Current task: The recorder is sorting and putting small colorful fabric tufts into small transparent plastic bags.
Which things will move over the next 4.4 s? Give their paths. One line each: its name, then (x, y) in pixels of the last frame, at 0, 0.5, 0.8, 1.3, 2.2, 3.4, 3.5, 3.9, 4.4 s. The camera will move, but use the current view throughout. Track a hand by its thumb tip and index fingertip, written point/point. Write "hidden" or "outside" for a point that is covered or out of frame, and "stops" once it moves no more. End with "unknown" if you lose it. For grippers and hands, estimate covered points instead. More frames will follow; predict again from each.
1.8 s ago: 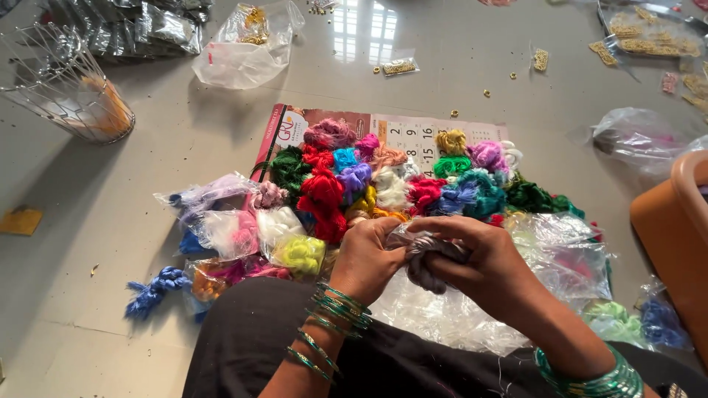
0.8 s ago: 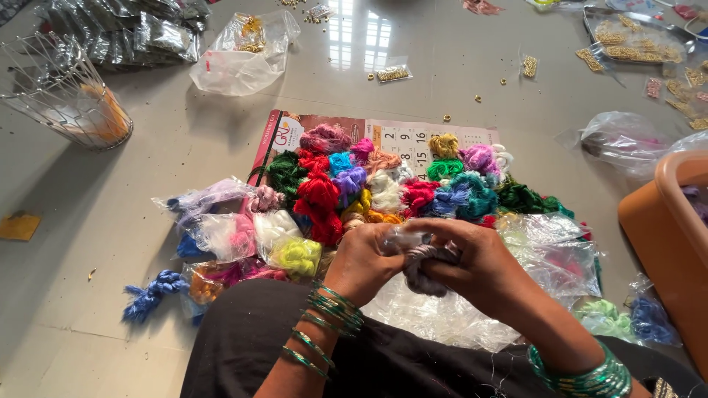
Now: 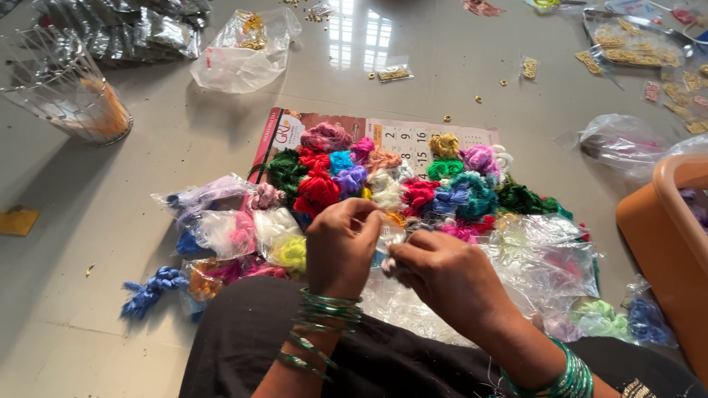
grey thread tuft: (396, 266) (408, 252) (405, 243) (418, 230) (468, 223) (439, 228) (439, 228) (433, 232) (409, 236)
small clear plastic bag: (392, 234) (403, 228) (408, 218) (412, 208) (389, 231) hidden hidden hidden (389, 241)
left hand: (378, 212)/(376, 211) (389, 224)/(389, 222) (391, 236)/(395, 218) (403, 235)/(402, 214) (369, 228)/(379, 214) (362, 243)/(366, 243) (363, 245)/(363, 247) (370, 249)/(375, 245) (381, 242)/(391, 218)
right hand: (393, 273)/(396, 257) (410, 261)/(408, 230) (410, 251)/(406, 222) (417, 238)/(421, 211) (484, 197)/(453, 198) (438, 225)/(420, 205) (436, 224)/(420, 205) (429, 231)/(412, 222) (402, 242)/(397, 225)

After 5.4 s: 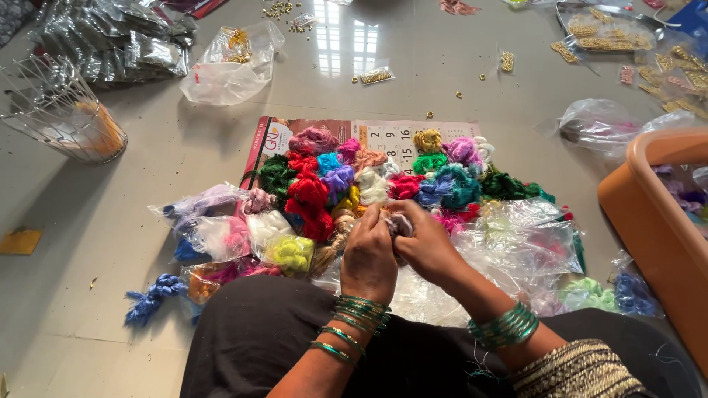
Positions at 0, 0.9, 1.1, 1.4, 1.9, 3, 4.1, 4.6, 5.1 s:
grey thread tuft: (398, 226) (389, 228) (394, 227) (401, 226) hidden (410, 230) hidden hidden (392, 210)
small clear plastic bag: (394, 226) (387, 226) (394, 225) (401, 224) hidden (410, 230) hidden hidden (392, 210)
left hand: (387, 235)/(386, 217) (384, 226)/(384, 214) (386, 233)/(387, 211) (394, 235)/(392, 209) (396, 241)/(396, 213) (393, 240)/(400, 212) (372, 239)/(383, 218) (376, 233)/(382, 215) (382, 214)/(392, 210)
right hand: (394, 239)/(386, 211) (399, 220)/(388, 216) (387, 224)/(391, 226) (392, 221)/(401, 212) (387, 222)/(383, 232) (394, 224)/(384, 217) (386, 267)/(373, 238) (384, 248)/(383, 247) (406, 206)/(398, 207)

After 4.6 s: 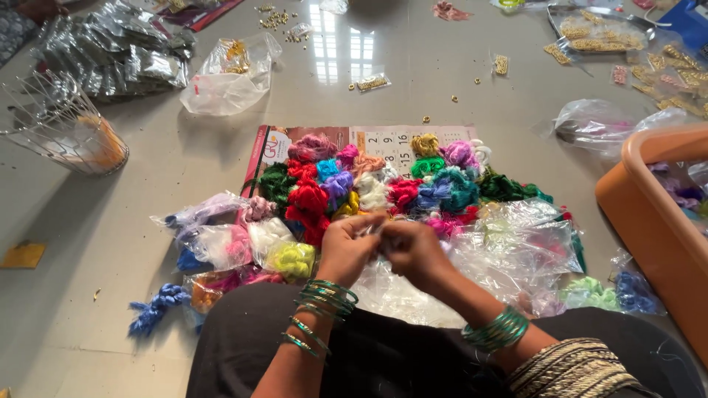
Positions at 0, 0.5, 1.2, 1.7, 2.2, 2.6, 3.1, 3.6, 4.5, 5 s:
grey thread tuft: hidden (387, 212) (378, 214) (376, 211) (373, 221) (374, 216) (374, 223) (372, 216) (385, 239) (387, 241)
small clear plastic bag: hidden (387, 212) (381, 213) (377, 210) (374, 221) (375, 216) (376, 223) (375, 216) (385, 239) (387, 241)
left hand: (373, 236)/(379, 217) (377, 217)/(388, 212) (376, 217)/(381, 204) (377, 218)/(384, 207) (386, 224)/(393, 208) (384, 219)/(391, 210) (382, 222)/(389, 214) (365, 212)/(374, 199) (371, 215)/(395, 222) (369, 203)/(414, 216)
right hand: (381, 250)/(380, 249) (400, 208)/(393, 209) (414, 208)/(409, 187) (396, 220)/(386, 198) (396, 235)/(386, 217) (393, 232)/(387, 211) (390, 242)/(384, 235) (431, 218)/(421, 182) (384, 259)/(379, 239) (394, 243)/(378, 217)

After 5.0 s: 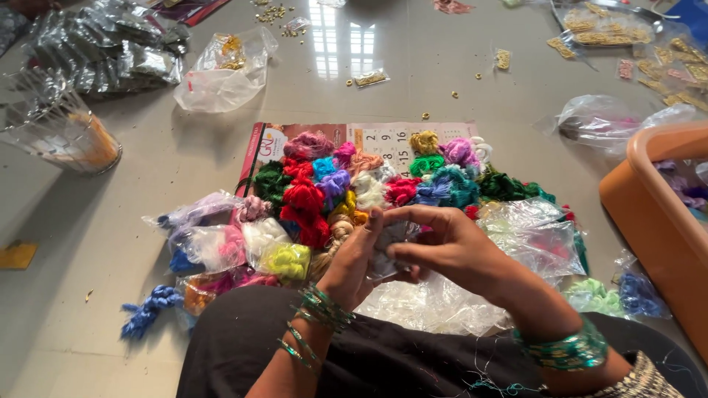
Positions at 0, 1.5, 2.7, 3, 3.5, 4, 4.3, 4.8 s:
grey thread tuft: (387, 249) (295, 226) hidden hidden hidden (296, 274) stops
small clear plastic bag: (387, 249) (295, 226) hidden hidden hidden (296, 274) stops
small clear plastic bag: hidden hidden hidden (473, 251) (469, 244) (453, 215) (433, 246) (402, 248)
left hand: (368, 209)/(415, 221) (287, 219)/(285, 215) (342, 228)/(342, 223) (347, 228)/(348, 222) (358, 239)/(357, 228) (434, 255)/(422, 200) (421, 253)/(415, 250) (390, 263)/(387, 265)
right hand: (395, 251)/(378, 223) (434, 222)/(420, 205) (452, 213)/(446, 207) (471, 238)/(474, 228) (482, 214)/(474, 210) (457, 195)/(443, 195) (421, 239)/(414, 238) (347, 203)/(341, 196)

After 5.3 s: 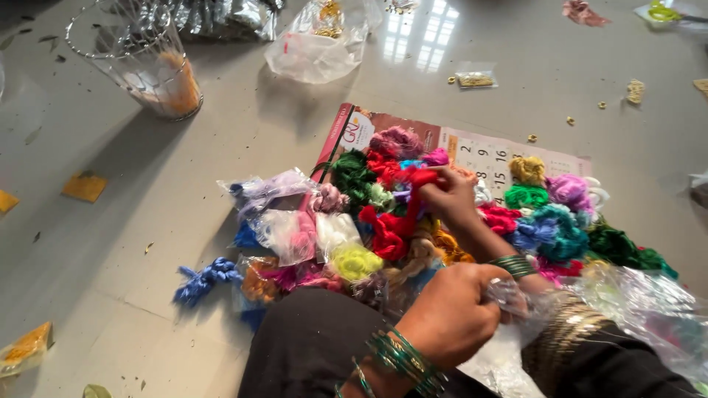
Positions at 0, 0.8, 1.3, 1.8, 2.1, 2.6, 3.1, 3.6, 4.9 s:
small clear plastic bag: (515, 304) (511, 318) (514, 298) (486, 259) (501, 266) (499, 283) (485, 268) (480, 253) (486, 275)
red thread tuft: (418, 186) (576, 263) (609, 273) (629, 292) (582, 290) (553, 294) (530, 310) (495, 315) (504, 289)
left hand: (495, 301)/(512, 297) (540, 305)/(544, 303) (507, 262)/(528, 275) (488, 260)/(491, 247) (500, 276)/(489, 250) (508, 272)/(502, 267) (466, 251)/(465, 247) (464, 262)/(470, 228) (488, 291)/(496, 262)
right hand: (424, 186)/(420, 175) (587, 248)/(560, 234) (606, 255)/(591, 233) (604, 267)/(576, 237) (556, 286)/(540, 247) (533, 295)/(546, 268) (524, 307)/(531, 289) (493, 311)/(494, 293) (491, 292)/(485, 280)

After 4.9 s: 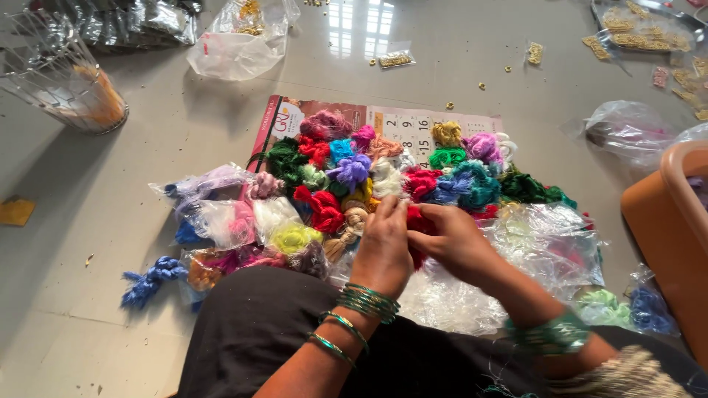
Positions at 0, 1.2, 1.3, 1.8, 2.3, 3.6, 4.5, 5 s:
small clear plastic bag: (407, 223) (420, 232) (414, 241) (338, 203) (248, 243) (270, 251) stops
red thread tuft: (418, 230) (420, 230) (406, 226) (345, 205) (252, 246) (269, 253) stops
left hand: (404, 234)/(408, 207) (412, 247)/(422, 219) (406, 231)/(412, 211) (319, 205)/(322, 173) (202, 234)/(194, 237) (283, 197)/(249, 188) (264, 196)/(260, 198) (299, 216)/(287, 205)
right hand: (404, 233)/(400, 225) (421, 269)/(425, 257) (414, 270)/(404, 235) (435, 222)/(427, 204) (430, 228)/(429, 213) (427, 243)/(427, 218) (434, 234)/(434, 213) (432, 240)/(432, 217)

